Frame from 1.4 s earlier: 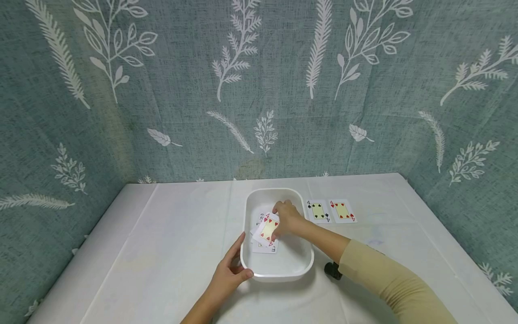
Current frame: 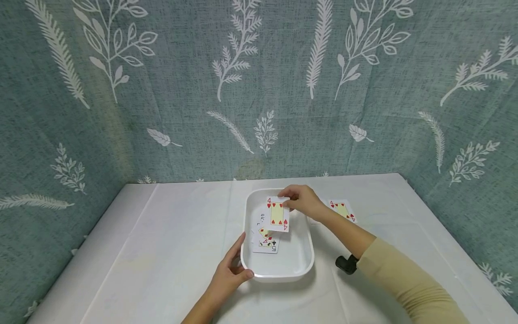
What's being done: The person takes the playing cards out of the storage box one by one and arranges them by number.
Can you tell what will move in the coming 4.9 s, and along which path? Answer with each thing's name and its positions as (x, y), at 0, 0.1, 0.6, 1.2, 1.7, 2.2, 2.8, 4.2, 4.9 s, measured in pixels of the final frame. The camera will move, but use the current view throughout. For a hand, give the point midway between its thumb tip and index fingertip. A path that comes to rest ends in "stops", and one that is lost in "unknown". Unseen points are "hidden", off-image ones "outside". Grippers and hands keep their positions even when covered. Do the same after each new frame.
four of hearts playing card: (278, 214) (281, 211) (301, 206) (320, 205) (336, 205) (353, 208) (367, 207) stops
right hand: (273, 200) (277, 198) (297, 191) (314, 191) (330, 190) (344, 194) (358, 193) (358, 201) (353, 199)

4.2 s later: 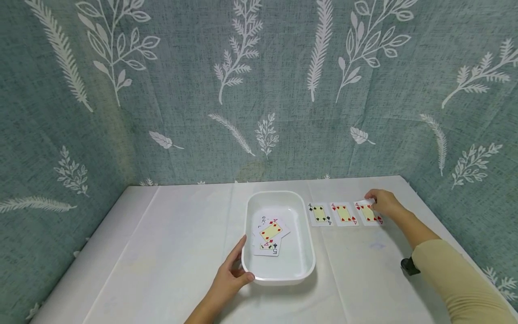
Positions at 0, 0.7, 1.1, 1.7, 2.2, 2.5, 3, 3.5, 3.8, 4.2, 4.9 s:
right hand: (360, 203) (355, 201) (344, 196) (325, 194) (306, 198) (292, 204) (275, 213) (270, 224) (271, 234) (269, 234) (264, 227)

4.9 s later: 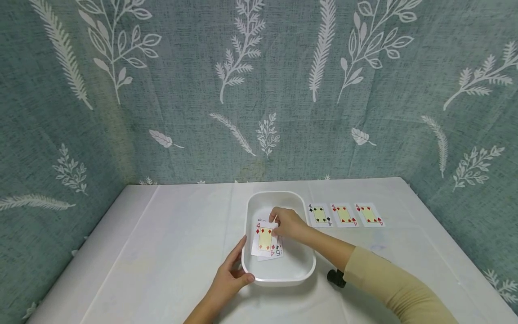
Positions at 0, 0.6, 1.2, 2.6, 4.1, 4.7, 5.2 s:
four of diamonds playing card: (265, 238) (264, 234) (283, 216) (337, 201) (398, 207) (397, 211) (394, 212)
right hand: (265, 228) (261, 219) (279, 200) (334, 187) (392, 194) (391, 198) (389, 201)

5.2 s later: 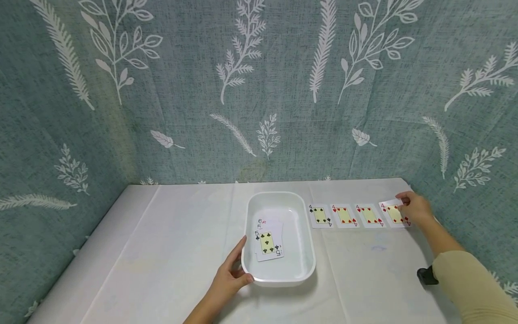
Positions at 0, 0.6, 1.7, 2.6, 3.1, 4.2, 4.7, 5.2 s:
right hand: (390, 202) (389, 205) (350, 194) (318, 201) (298, 210) (262, 231) (260, 239) (262, 233)

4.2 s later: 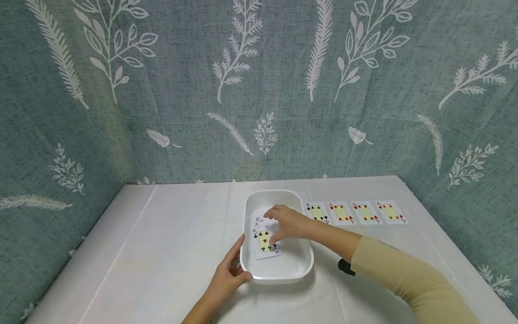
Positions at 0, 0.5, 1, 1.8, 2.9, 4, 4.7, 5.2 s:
five of clubs playing card: (265, 241) (265, 240) (265, 238) (263, 236) (288, 218) (325, 211) (328, 234) (327, 243)
right hand: (260, 230) (258, 237) (260, 232) (258, 224) (286, 204) (323, 198) (322, 221) (320, 229)

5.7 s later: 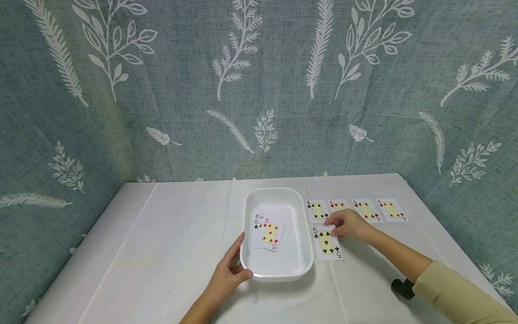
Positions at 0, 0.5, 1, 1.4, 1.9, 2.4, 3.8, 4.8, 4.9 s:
right hand: (320, 230) (320, 232) (320, 232) (322, 231) (317, 222) (307, 214) (266, 221) (264, 233) (263, 232)

